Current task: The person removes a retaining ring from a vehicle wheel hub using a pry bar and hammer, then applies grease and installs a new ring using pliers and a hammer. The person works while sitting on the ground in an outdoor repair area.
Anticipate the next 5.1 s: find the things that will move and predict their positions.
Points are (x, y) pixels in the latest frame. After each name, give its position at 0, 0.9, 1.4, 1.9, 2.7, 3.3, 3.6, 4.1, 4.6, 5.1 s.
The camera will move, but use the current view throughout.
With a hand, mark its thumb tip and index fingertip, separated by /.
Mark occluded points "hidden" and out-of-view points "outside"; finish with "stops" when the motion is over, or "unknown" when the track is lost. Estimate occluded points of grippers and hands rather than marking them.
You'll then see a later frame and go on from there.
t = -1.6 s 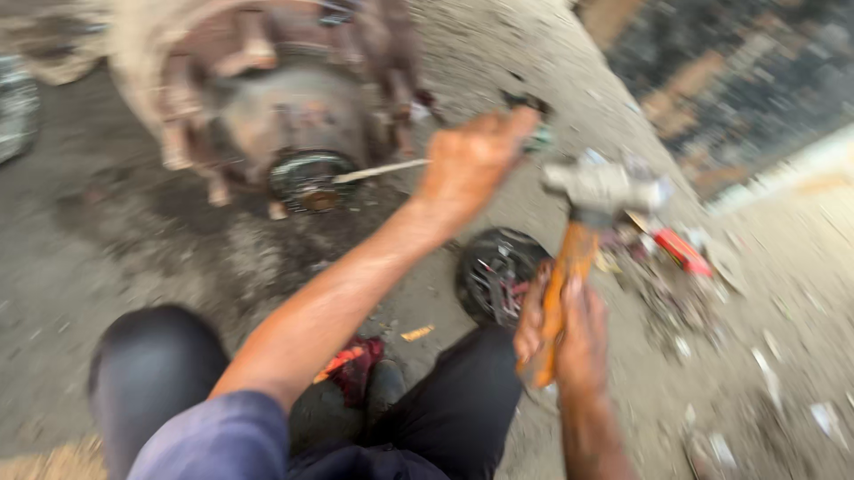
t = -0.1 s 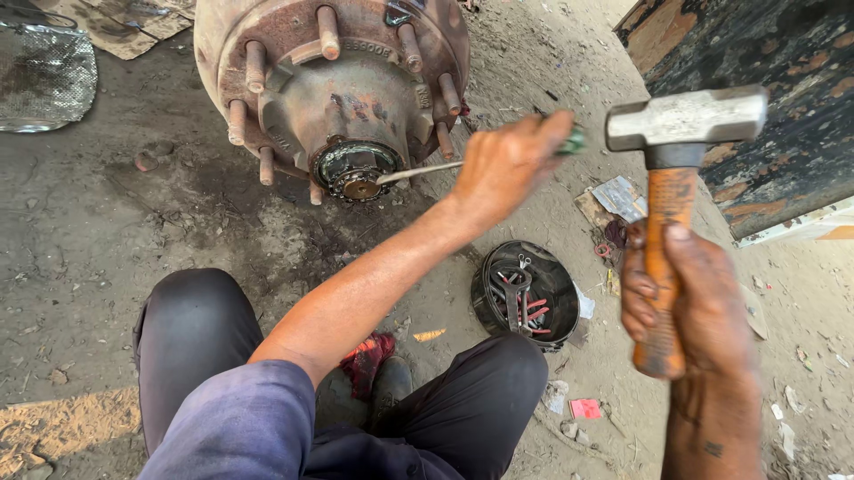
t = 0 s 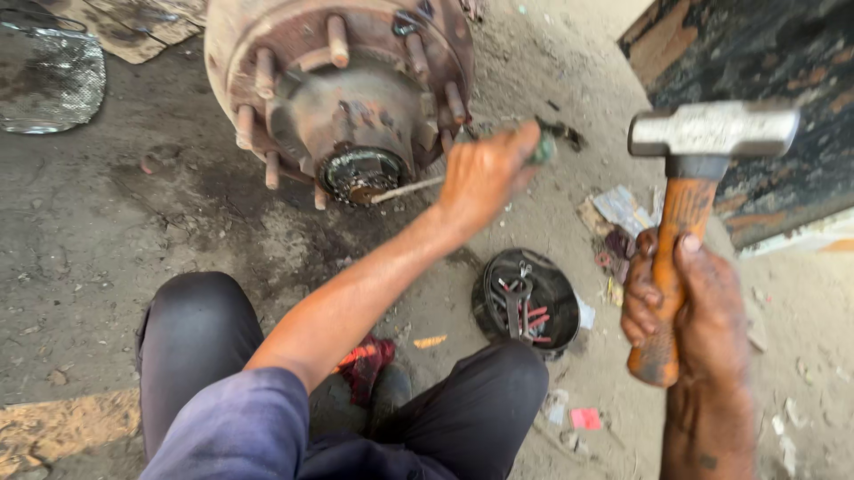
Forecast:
long screwdriver with green handle: (454, 176) (248, 85) (298, 68) (316, 69) (307, 72) (300, 80) (363, 196) (407, 272) (404, 267) (394, 255)
hammer with orange handle: (687, 221) (586, 245) (514, 86) (437, 9) (521, 13) (482, 65) (591, 230) (525, 360) (490, 369) (455, 359)
left hand: (546, 160)/(538, 143) (240, 19)/(258, 26) (306, 11)/(316, 38) (341, 22)/outside (330, 20)/(322, 17) (319, 23)/(310, 18) (407, 194)/(390, 209) (441, 339)/(452, 320) (436, 322)/(440, 310) (428, 300)/(424, 296)
right hand: (694, 239)/(643, 251) (602, 268)/(555, 278) (503, 138)/(517, 159) (400, 59)/(426, 73) (370, 15)/(468, 107) (417, 82)/(437, 86) (580, 270)/(549, 257) (522, 355)/(507, 357) (497, 360)/(476, 368) (467, 347)/(452, 356)

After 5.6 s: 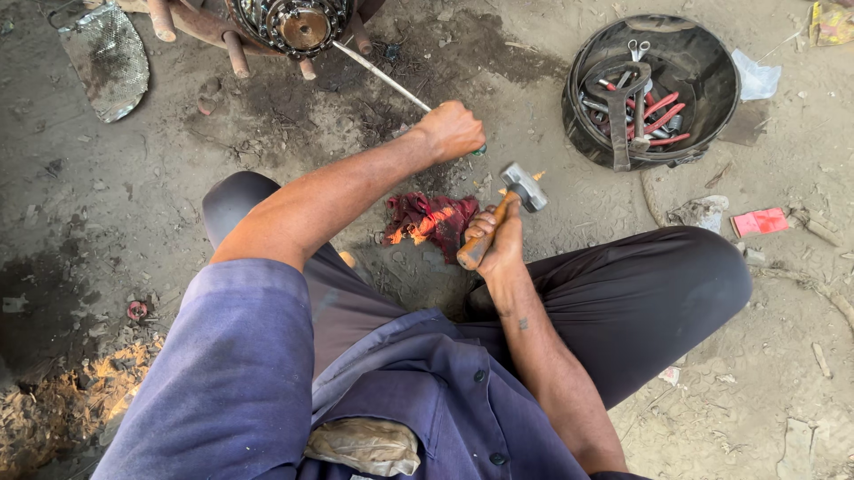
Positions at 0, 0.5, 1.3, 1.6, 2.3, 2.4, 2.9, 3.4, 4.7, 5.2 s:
long screwdriver with green handle: (410, 96) (411, 97) (394, 115) (377, 135) (360, 134) (360, 133) (348, 128) stops
hammer with orange handle: (502, 213) (498, 212) (488, 221) (468, 224) (465, 226) (464, 226) (450, 233) (449, 236) (392, 254) (392, 270)
left hand: (459, 136)/(450, 134) (463, 137)/(454, 137) (447, 169)/(437, 166) (410, 196)/(392, 190) (396, 197)/(374, 190) (392, 197)/(371, 190) (383, 186)/(362, 185) (387, 194)/(365, 192) (366, 202)/(354, 194) (370, 201)/(353, 190)
right hand: (518, 200)/(492, 210) (512, 192)/(490, 207) (500, 195)/(481, 216) (468, 195)/(462, 220) (465, 198)/(461, 225) (464, 198)/(459, 225) (441, 207)/(442, 228) (434, 214)/(436, 228) (368, 257)/(375, 259) (371, 283)/(377, 282)

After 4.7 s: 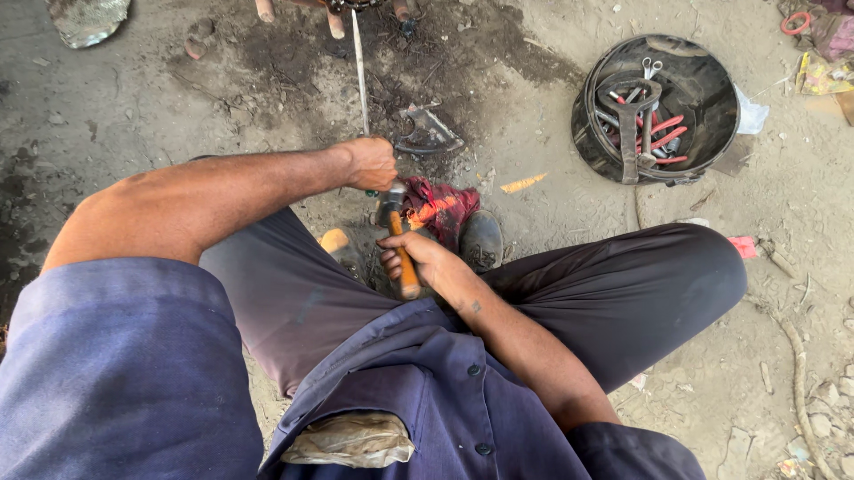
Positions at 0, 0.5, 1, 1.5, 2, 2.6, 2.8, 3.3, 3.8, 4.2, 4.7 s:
long screwdriver with green handle: (364, 104) (367, 103) (365, 101) (371, 106) (367, 104) (357, 104) (358, 105) (360, 106) (371, 107) (375, 107) (385, 117)
hammer with orange handle: (398, 236) (392, 253) (391, 243) (394, 246) (395, 246) (385, 245) (382, 252) (394, 240) (397, 245) (401, 250) (411, 256)
left hand: (371, 178)/(360, 169) (375, 178)/(360, 165) (376, 176)/(363, 165) (383, 180)/(366, 170) (370, 179)/(359, 166) (355, 183)/(348, 171) (359, 182)/(351, 172) (361, 183)/(354, 172) (375, 180)/(372, 173) (381, 181)/(377, 172) (400, 188)/(388, 185)
right hand: (372, 237)/(379, 239) (369, 264)/(375, 263) (368, 261)/(382, 260) (372, 264)/(387, 261) (373, 264)/(387, 261) (367, 263)/(380, 259) (362, 267)/(377, 265) (373, 255)/(388, 253) (373, 261)/(388, 259) (376, 261)/(391, 259) (384, 257)/(400, 258)

